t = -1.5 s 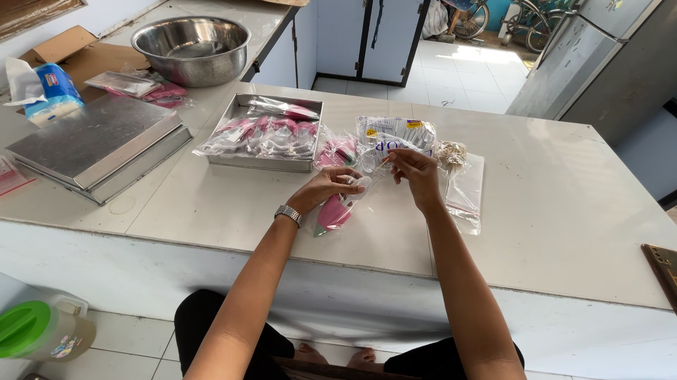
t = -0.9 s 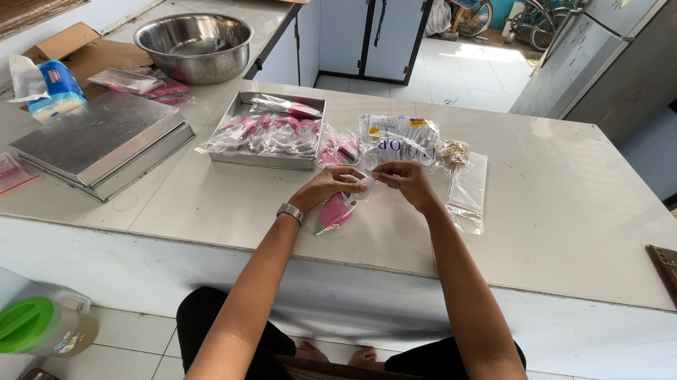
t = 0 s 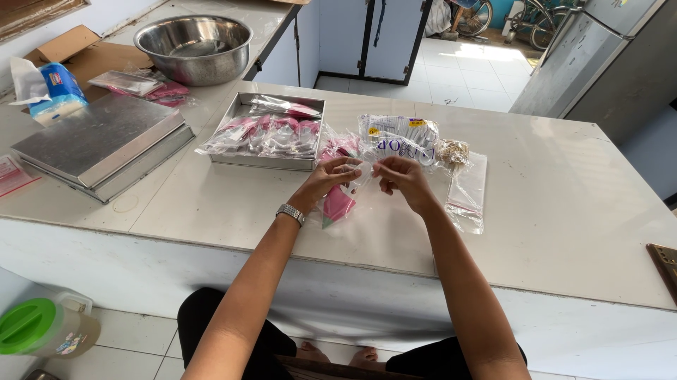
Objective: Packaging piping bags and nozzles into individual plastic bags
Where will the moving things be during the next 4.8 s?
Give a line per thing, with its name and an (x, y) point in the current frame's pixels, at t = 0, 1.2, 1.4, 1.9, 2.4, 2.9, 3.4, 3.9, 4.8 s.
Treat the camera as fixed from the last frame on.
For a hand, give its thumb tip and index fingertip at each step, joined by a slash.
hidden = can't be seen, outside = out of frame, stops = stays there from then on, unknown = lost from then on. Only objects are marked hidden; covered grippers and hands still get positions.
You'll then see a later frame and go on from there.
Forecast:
clear packet with pink piping bag and green tip: (341, 197) (373, 181) (370, 183) (365, 178) (357, 213) (382, 164) (364, 169) (281, 92) (304, 110)
left hand: (357, 172)/(359, 162) (360, 176)/(364, 165) (360, 175)/(364, 165) (358, 181)/(361, 169) (359, 173)/(360, 169) (344, 149)/(357, 157) (357, 160)/(360, 157) (284, 89)/(277, 92) (311, 92)/(298, 105)
right hand: (376, 167)/(376, 165) (397, 152)/(393, 151) (396, 153)/(391, 152) (392, 151)/(389, 153) (370, 171)/(372, 178) (402, 155)/(400, 160) (387, 152)/(383, 150) (389, 164)/(383, 152) (383, 169)/(390, 178)

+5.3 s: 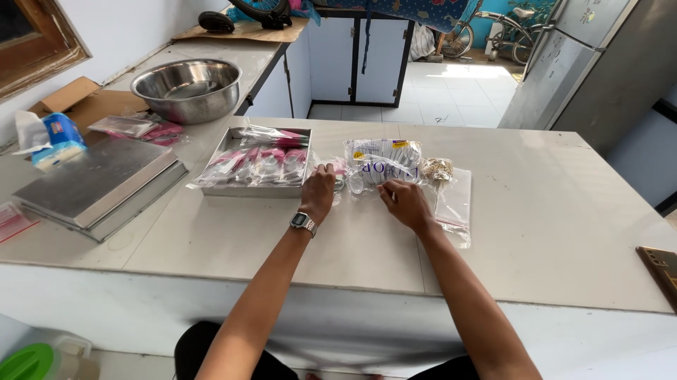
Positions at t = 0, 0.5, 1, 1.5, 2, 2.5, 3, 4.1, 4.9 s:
stack of clear plastic bags: (455, 206) (455, 206) (449, 206) (458, 196) (456, 197) (455, 196) (456, 197) (472, 184) (490, 207)
left hand: (325, 184)/(328, 174) (336, 193)/(328, 187) (332, 192)/(332, 189) (332, 192)/(332, 189) (332, 192)/(331, 189) (331, 192)/(331, 189) (332, 192)/(332, 190) (335, 192)/(330, 178) (357, 166)/(341, 153)
right hand: (377, 188)/(379, 192) (385, 188)/(385, 191) (434, 189)/(432, 198) (461, 224)/(459, 218) (458, 217)/(459, 221) (459, 231)/(458, 222) (467, 221)/(466, 216) (482, 212)/(474, 201) (504, 202)/(494, 188)

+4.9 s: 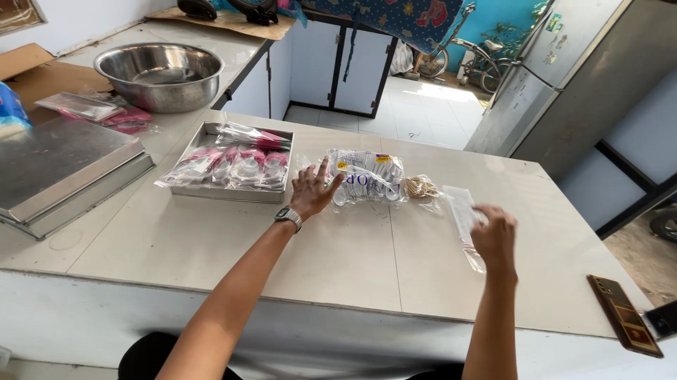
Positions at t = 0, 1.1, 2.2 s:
stack of clear plastic bags: (464, 225) (501, 221) (308, 176)
plastic bag of pink piping bags: (314, 177) (334, 175) (334, 175)
printed pack of clear plastic spoons: (366, 176) (384, 175) (386, 174)
left hand: (344, 175)/(327, 161) (286, 196)/(280, 174) (313, 207)/(306, 205)
right hand: (480, 222)/(471, 208) (504, 221)/(520, 220) (361, 185)/(359, 184)

